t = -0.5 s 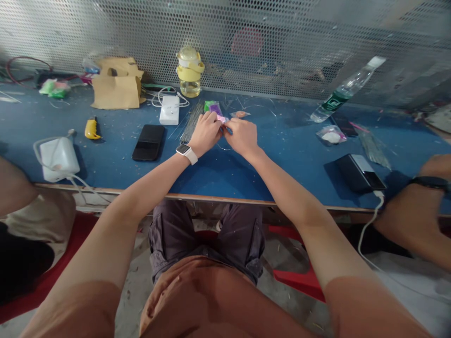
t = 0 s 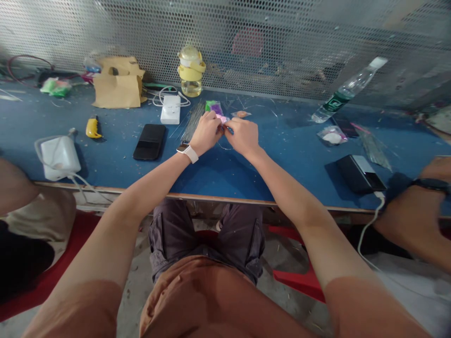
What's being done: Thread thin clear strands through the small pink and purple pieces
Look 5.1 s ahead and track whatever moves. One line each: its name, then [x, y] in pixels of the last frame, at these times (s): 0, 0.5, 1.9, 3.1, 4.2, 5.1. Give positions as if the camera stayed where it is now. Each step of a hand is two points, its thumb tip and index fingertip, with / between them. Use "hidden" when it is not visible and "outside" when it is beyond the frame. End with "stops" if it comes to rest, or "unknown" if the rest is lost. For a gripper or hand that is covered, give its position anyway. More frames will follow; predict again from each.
thin clear strand loop: [225, 144] [225, 143] [227, 141] [230, 133] [227, 136] [232, 125]
left hand: [217, 127]/[219, 131] [217, 126]/[219, 131] [225, 124]/[222, 126] [229, 118]/[232, 122] [226, 119]/[226, 116] [227, 125]/[227, 130]
right hand: [226, 126]/[223, 130] [227, 127]/[222, 129] [223, 117]/[226, 125] [230, 110]/[232, 117] [227, 113]/[231, 119] [241, 109]/[240, 109]

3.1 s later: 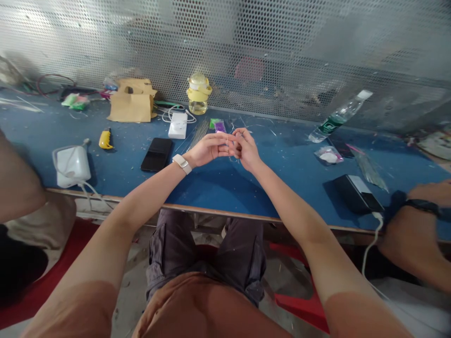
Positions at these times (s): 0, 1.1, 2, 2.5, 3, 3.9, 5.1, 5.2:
thin clear strand loop: [233, 150] [229, 153] [234, 142] [238, 142] [233, 124] [230, 124] [226, 129] [226, 138]
left hand: [232, 137]/[234, 141] [229, 137]/[229, 135] [230, 142]/[230, 147] [231, 159]/[232, 161] [224, 145]/[223, 151] [223, 132]/[217, 148] [211, 121]/[216, 131] [217, 123]/[218, 134]
right hand: [233, 130]/[235, 136] [230, 132]/[233, 137] [243, 129]/[242, 129] [246, 126]/[241, 132] [234, 132]/[231, 142] [229, 136]/[227, 146] [225, 138]/[226, 147] [227, 137]/[230, 146]

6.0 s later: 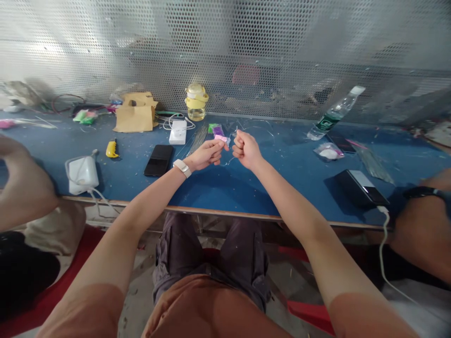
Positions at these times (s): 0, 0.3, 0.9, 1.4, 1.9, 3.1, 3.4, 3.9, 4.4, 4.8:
left hand: [228, 140]/[226, 151] [219, 129]/[219, 140] [227, 136]/[224, 145] [229, 141]/[229, 148] [229, 141]/[229, 147] [222, 141]/[228, 137] [221, 140]/[226, 137] [222, 142]/[229, 141] [219, 139]/[221, 137] [217, 136]/[218, 141]
right hand: [235, 130]/[242, 143] [235, 126]/[243, 143] [232, 125]/[237, 144] [232, 125]/[238, 143] [232, 125]/[233, 140] [228, 131]/[231, 140] [231, 129]/[233, 142] [231, 133]/[231, 144] [230, 132]/[227, 140] [236, 126]/[234, 131]

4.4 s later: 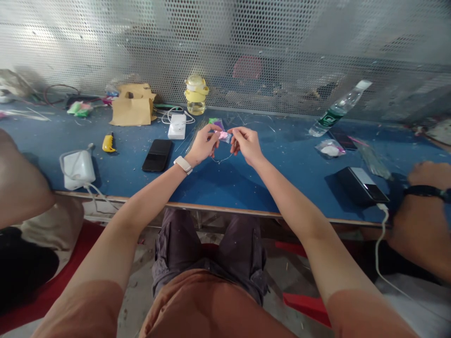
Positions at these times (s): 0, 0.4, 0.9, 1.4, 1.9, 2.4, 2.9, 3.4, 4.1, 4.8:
thin clear strand loop: [223, 150] [227, 139] [232, 126] [233, 129] [230, 128] [232, 151] [230, 150] [231, 151] [228, 156] [228, 159]
left hand: [219, 133]/[221, 132] [217, 130]/[218, 136] [222, 139]/[222, 145] [222, 142]/[220, 148] [213, 131]/[213, 137] [221, 142]/[218, 148] [220, 139]/[215, 148] [225, 135]/[218, 145] [205, 136]/[205, 138] [196, 140]/[197, 139]
right hand: [231, 126]/[227, 135] [237, 120]/[234, 126] [249, 119]/[247, 122] [250, 121]/[247, 124] [241, 132]/[243, 138] [236, 135]/[236, 142] [231, 137]/[233, 143] [230, 138]/[233, 144] [234, 146]/[234, 149] [231, 148]/[235, 153]

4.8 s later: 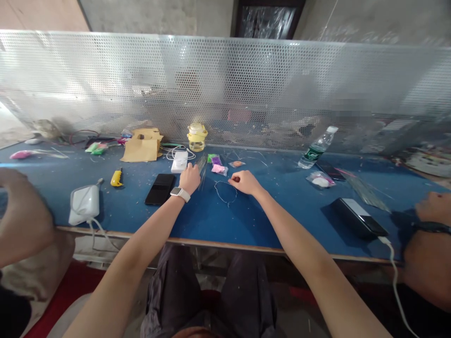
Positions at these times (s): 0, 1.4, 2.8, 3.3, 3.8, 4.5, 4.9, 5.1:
thin clear strand loop: [225, 192] [227, 191] [227, 191] [227, 191] [225, 191] [220, 184] [224, 177] [223, 172]
thin straight clear strand: hidden hidden [209, 184] [209, 188] [209, 193] [204, 183] hidden hidden
left hand: [196, 174]/[197, 172] [207, 170]/[209, 169] [221, 182]/[219, 185] [220, 182]/[217, 187] [216, 190]/[216, 192] [217, 177]/[218, 173] [218, 171]/[217, 168] [218, 172]/[217, 168]
right hand: [228, 181]/[232, 186] [229, 175]/[228, 176] [226, 174]/[226, 172] [224, 175]/[225, 175] [224, 182]/[223, 183] [233, 178]/[225, 168] [224, 176]/[222, 165] [231, 169]/[224, 169]

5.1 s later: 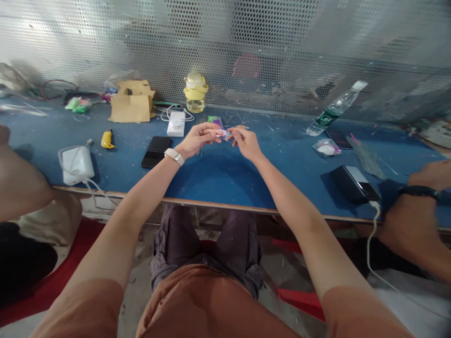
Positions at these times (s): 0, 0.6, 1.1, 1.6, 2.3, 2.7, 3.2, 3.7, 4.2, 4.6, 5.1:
thin clear strand loop: [225, 134] [232, 135] [238, 140] [235, 139] [223, 126] [221, 127] [223, 123] [222, 127] [223, 131] [224, 132] [223, 141]
thin straight clear strand: hidden hidden hidden hidden [214, 138] [213, 141] [193, 143] stops
left hand: [220, 133]/[218, 130] [222, 139]/[219, 135] [224, 140]/[221, 136] [224, 144]/[219, 140] [217, 131]/[211, 135] [215, 131]/[211, 134] [214, 133]/[213, 134] stops
right hand: [234, 130]/[226, 132] [238, 124]/[236, 127] [242, 121]/[237, 125] [240, 121]/[235, 129] [233, 126]/[233, 131] [232, 128]/[229, 127] [230, 131]/[230, 137] [231, 129]/[228, 130] stops

